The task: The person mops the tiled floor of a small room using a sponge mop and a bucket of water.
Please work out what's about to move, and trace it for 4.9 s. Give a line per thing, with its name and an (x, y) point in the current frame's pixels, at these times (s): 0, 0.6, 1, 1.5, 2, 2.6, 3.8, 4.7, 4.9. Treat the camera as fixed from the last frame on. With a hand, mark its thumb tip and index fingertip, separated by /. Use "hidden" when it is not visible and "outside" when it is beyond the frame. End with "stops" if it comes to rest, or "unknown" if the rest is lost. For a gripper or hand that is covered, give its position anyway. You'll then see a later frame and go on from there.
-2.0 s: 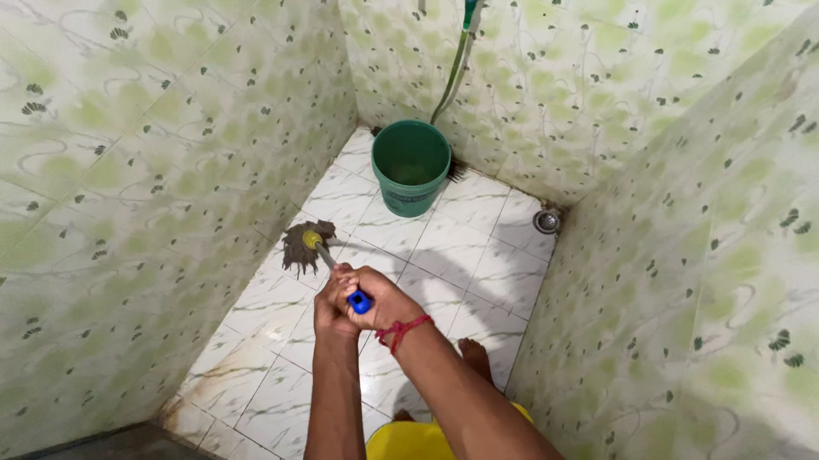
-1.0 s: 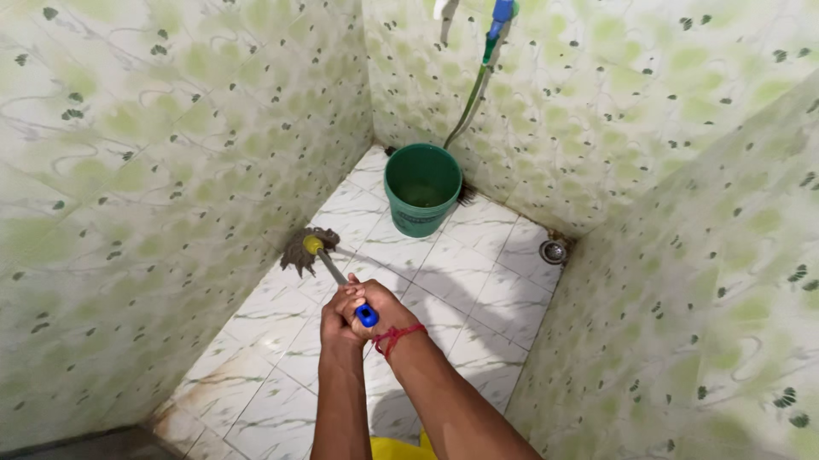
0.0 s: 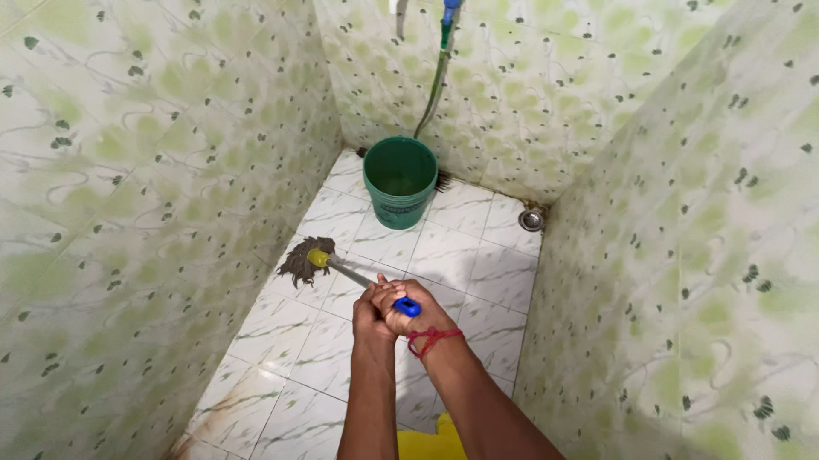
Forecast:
string mop with grey pole, yellow collar and blue grip: (344, 271) (371, 276) (367, 262) (359, 215) (349, 184) (353, 178) (386, 252) (384, 228) (379, 216)
left hand: (370, 284)/(383, 278) (386, 285)/(394, 282) (383, 281)/(392, 281) (373, 229)/(379, 223) (357, 192)/(366, 188) (376, 189)/(381, 185) (411, 267)/(419, 265) (401, 247)/(409, 244) (393, 239)/(401, 237)
right hand: (387, 284)/(382, 278) (395, 287)/(393, 285) (394, 279)/(393, 274) (378, 221)/(380, 215) (375, 172)/(371, 174) (380, 170)/(381, 168) (421, 265)/(422, 260) (413, 238)/(414, 234) (405, 228)/(401, 225)

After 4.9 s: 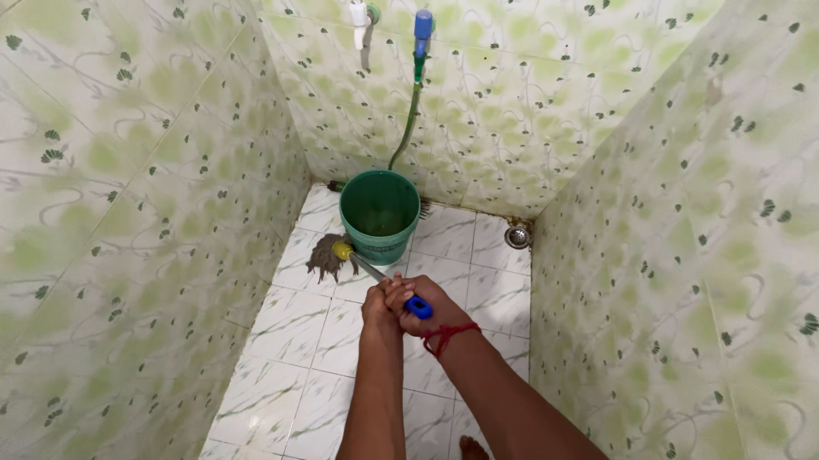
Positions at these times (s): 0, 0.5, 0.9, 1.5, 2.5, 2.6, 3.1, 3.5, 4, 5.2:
string mop with grey pole, yellow collar and blue grip: (363, 264) (339, 223) (340, 202) (348, 208) (380, 290) (383, 299) (400, 322) (404, 327) (396, 329) (362, 355)
left hand: (380, 284)/(389, 280) (351, 243)/(362, 238) (349, 214)/(360, 210) (352, 221)/(361, 218) (395, 303)/(407, 308) (402, 306)/(411, 310) (425, 324)/(433, 326) (425, 322)/(432, 320) (416, 320)/(423, 317) (394, 363)/(404, 364)
right hand: (395, 283)/(390, 279) (361, 235)/(363, 231) (367, 196)/(367, 195) (359, 217)/(361, 216) (419, 319)/(416, 312) (423, 322)/(420, 319) (453, 344)/(452, 343) (447, 343)/(450, 342) (444, 336)/(440, 335) (409, 394)/(402, 392)

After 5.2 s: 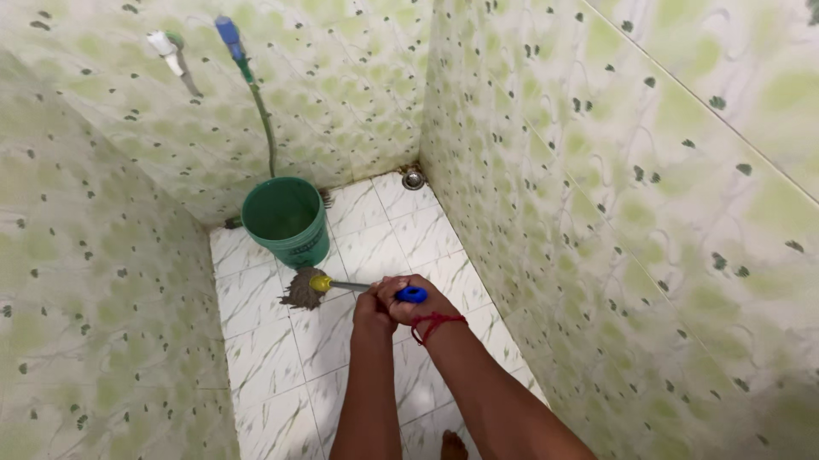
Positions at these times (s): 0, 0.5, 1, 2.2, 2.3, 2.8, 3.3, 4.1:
string mop with grey pole, yellow collar and blue grip: (347, 285) (376, 294) (406, 285) (364, 219) (365, 217) (350, 194) (347, 175) (337, 186)
left hand: (378, 285)/(385, 280) (406, 295)/(418, 291) (424, 292)/(437, 291) (387, 215)/(393, 217) (382, 215)/(388, 218) (356, 212)/(366, 210) (362, 179)/(366, 174) (342, 200)/(348, 199)
right hand: (395, 279)/(389, 281) (431, 294)/(424, 291) (449, 294)/(444, 291) (398, 208)/(398, 209) (389, 206)/(394, 207) (364, 205)/(365, 200) (357, 179)/(360, 178) (343, 191)/(347, 187)

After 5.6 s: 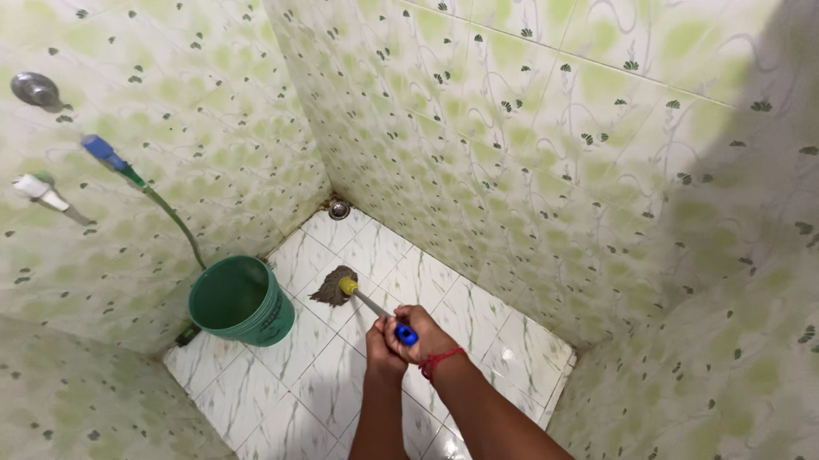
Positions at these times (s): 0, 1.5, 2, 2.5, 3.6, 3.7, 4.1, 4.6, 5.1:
string mop with grey pole, yellow collar and blue grip: (365, 299) (322, 291) (334, 304) (355, 315) (346, 273) (333, 276) (344, 285) (348, 299) (353, 305)
left hand: (381, 317)/(390, 316) (316, 341)/(327, 335) (331, 327)/(321, 320) (350, 367)/(346, 353) (348, 312)/(356, 306) (343, 318)/(350, 311) (341, 318)/(349, 309) (357, 339)/(360, 331) (367, 352)/(367, 345)
right hand: (395, 309)/(393, 315) (344, 308)/(340, 327) (349, 312)/(337, 328) (348, 355)/(346, 362) (347, 295)/(344, 301) (343, 297)/(341, 303) (345, 298)/(341, 304) (358, 314)/(353, 317) (368, 326)/(362, 327)

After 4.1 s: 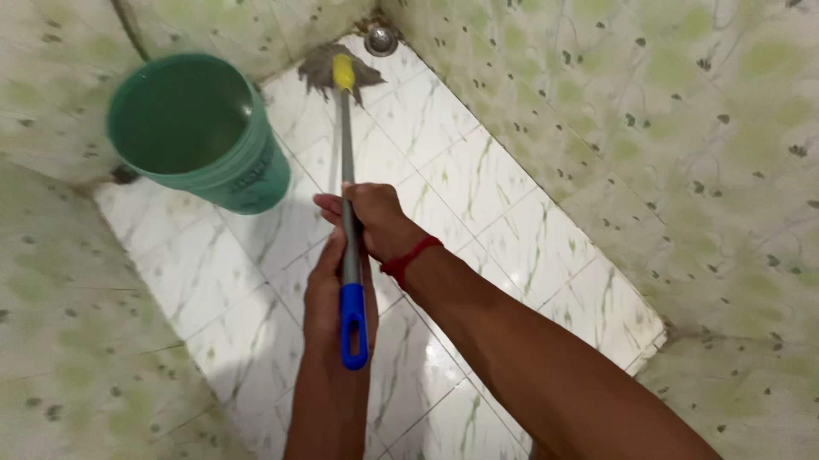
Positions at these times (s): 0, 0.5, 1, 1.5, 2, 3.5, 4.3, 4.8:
string mop with grey pole, yellow collar and blue grip: (347, 156) (349, 186) (361, 202) (353, 121) (450, 129) (538, 138) (617, 196) (552, 186)
left hand: (333, 231)/(353, 212) (358, 271)/(363, 251) (379, 310)/(377, 288) (362, 193)/(359, 183) (466, 155)/(489, 157) (497, 175)/(514, 172) (608, 211)/(618, 211) (520, 205)/(530, 202)
right hand: (343, 182)/(333, 192) (362, 217)/(350, 219) (382, 248)/(369, 246) (382, 158)/(362, 164) (555, 186)/(552, 195) (803, 201)/(790, 194) outside outside/(815, 276)

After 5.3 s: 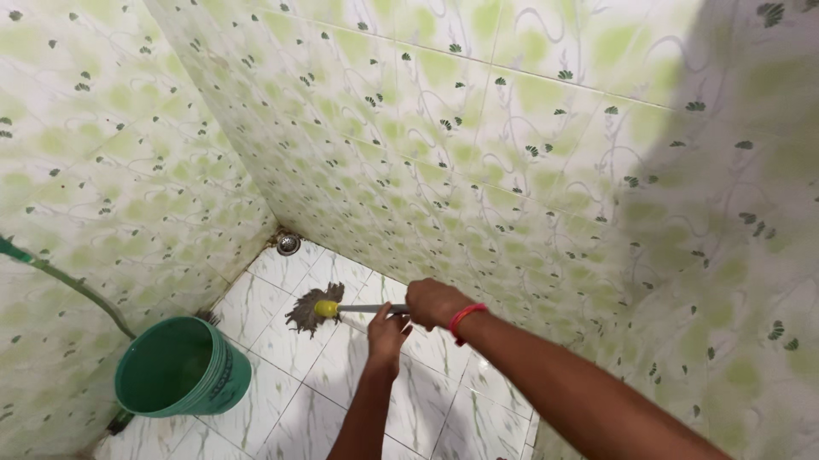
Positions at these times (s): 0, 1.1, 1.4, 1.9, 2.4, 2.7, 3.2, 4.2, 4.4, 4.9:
string mop with grey pole, yellow collar and blue grip: (362, 308) (366, 295) (365, 294) (352, 283) (342, 272) (335, 279) (357, 287) (391, 310) (397, 314) (386, 330)
left hand: (390, 314)/(393, 301) (426, 283)/(428, 277) (428, 286)/(431, 281) (404, 302)/(406, 289) (390, 293)/(391, 279) (392, 295)/(384, 278) (392, 299)/(396, 294) (422, 303)/(428, 300) (430, 305)/(435, 303) (417, 325)/(422, 327)
right hand: (415, 319)/(422, 319) (428, 273)/(438, 278) (435, 274)/(438, 281) (406, 291)/(412, 293) (388, 291)/(392, 288) (391, 295)/(393, 289) (419, 305)/(419, 298) (439, 329)/(451, 326) (443, 338)/(456, 337) (428, 360)/(441, 359)

